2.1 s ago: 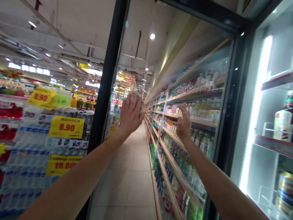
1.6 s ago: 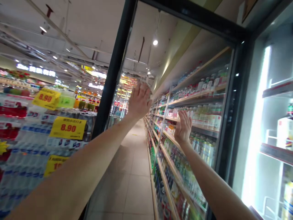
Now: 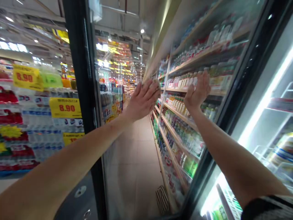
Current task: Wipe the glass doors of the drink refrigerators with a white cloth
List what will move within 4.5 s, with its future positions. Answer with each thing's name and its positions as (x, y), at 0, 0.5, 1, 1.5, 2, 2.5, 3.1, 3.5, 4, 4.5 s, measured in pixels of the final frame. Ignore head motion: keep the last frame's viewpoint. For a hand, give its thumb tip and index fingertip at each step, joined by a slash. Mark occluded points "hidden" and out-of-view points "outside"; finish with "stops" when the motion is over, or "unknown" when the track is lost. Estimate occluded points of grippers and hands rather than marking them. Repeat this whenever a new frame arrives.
white cloth: (153, 89) (139, 90) (135, 92) (118, 86) (121, 75) (124, 81) (142, 88) (142, 71) (140, 94) (141, 107)
left hand: (155, 107)/(162, 94) (144, 108)/(148, 94) (138, 109)/(141, 94) (125, 102)/(123, 85) (131, 89)/(128, 71) (134, 99)/(133, 82) (147, 104)/(151, 89) (145, 82)/(146, 60) (119, 87)/(114, 65) (129, 97)/(126, 79)
right hand: (191, 85)/(198, 75) (191, 86)/(198, 75) (192, 86)/(198, 75) (192, 87)/(198, 75) (193, 87)/(198, 76) (193, 87)/(198, 76) (193, 87)/(198, 76) (177, 83)/(179, 64) (150, 96)/(146, 84) (142, 109)/(138, 98)

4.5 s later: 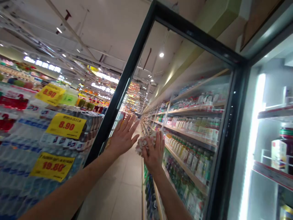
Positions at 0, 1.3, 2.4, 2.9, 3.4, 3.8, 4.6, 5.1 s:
white cloth: (146, 144) (192, 146) (199, 158) (197, 156) (198, 165) (177, 158) (177, 123) (194, 124)
left hand: (138, 133)/(140, 120) (138, 133)/(140, 120) (146, 147)/(146, 133) (145, 147)/(146, 134) (144, 147)/(145, 135) stops
right hand: (146, 146)/(145, 136) (183, 151)/(188, 142) (188, 161)/(194, 153) (189, 161)/(197, 153) (191, 169)/(199, 161) (173, 164)/(176, 153) (173, 131)/(176, 121) (188, 129)/(195, 121)

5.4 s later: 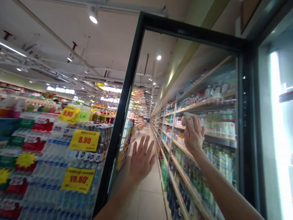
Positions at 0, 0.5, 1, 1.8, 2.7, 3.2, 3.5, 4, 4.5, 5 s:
white cloth: (188, 120) (185, 121) (217, 120) (192, 119) (207, 137) (209, 147) (213, 151) (221, 166) (202, 164) (187, 169)
left hand: (155, 154)/(154, 141) (156, 149)/(155, 137) (155, 121)/(153, 108) (154, 121)/(153, 109) (170, 136)/(169, 121) (169, 136)/(169, 122) (169, 154)/(169, 139) stops
right hand: (186, 128)/(185, 118) (181, 131)/(182, 119) (211, 124)/(218, 115) (192, 129)/(189, 119) (200, 145)/(202, 134) (204, 157)/(205, 145) (208, 159)/(211, 148) (211, 170)/(218, 160) (196, 172)/(198, 160) (186, 177)/(186, 166)

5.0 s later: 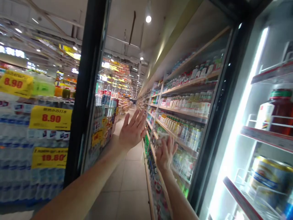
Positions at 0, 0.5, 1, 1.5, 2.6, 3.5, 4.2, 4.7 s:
white cloth: (163, 142) (146, 151) (160, 138) (168, 124) (187, 120) (184, 102) (165, 82) (158, 77)
left hand: (146, 128)/(148, 115) (146, 128)/(148, 114) (146, 128)/(148, 114) (147, 128)/(149, 115) (146, 128)/(148, 115) (147, 130)/(149, 117) (129, 92)/(126, 74) (128, 92)/(125, 75)
right hand: (161, 148)/(163, 139) (147, 160)/(142, 153) (158, 145)/(158, 135) (164, 132)/(165, 122) (182, 126)/(184, 116) (179, 110)/(181, 99) (163, 92)/(160, 80) (155, 87)/(153, 75)

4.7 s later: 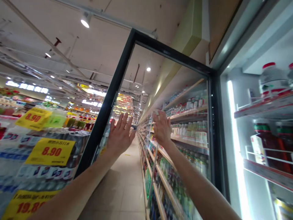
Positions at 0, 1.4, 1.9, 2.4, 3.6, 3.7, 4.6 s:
white cloth: (158, 116) (186, 132) (175, 136) (181, 140) (163, 140) (164, 145) (176, 139)
left hand: (134, 130)/(133, 117) (134, 141)/(135, 128) (134, 146)/(133, 132) stops
right hand: (156, 124)/(154, 115) (181, 138)/(183, 129) (171, 144)/(173, 134) (174, 149)/(176, 139) (163, 151)/(161, 140) (162, 154)/(159, 143) (172, 146)/(171, 136)

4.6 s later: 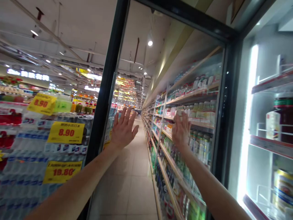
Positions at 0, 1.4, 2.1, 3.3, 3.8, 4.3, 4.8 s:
white cloth: (181, 117) (195, 117) (175, 119) (152, 117) (137, 116) (126, 118) (159, 126)
left hand: (137, 125)/(137, 112) (137, 125)/(136, 112) (137, 125)/(136, 112) (137, 125)/(136, 112) (122, 124)/(122, 110) (114, 129)/(114, 113) (128, 152)/(132, 140)
right hand: (177, 124)/(176, 115) (189, 125)/(191, 115) (171, 128)/(170, 118) (154, 126)/(148, 116) (140, 130)/(132, 121) (132, 129)/(123, 121) (158, 136)/(154, 126)

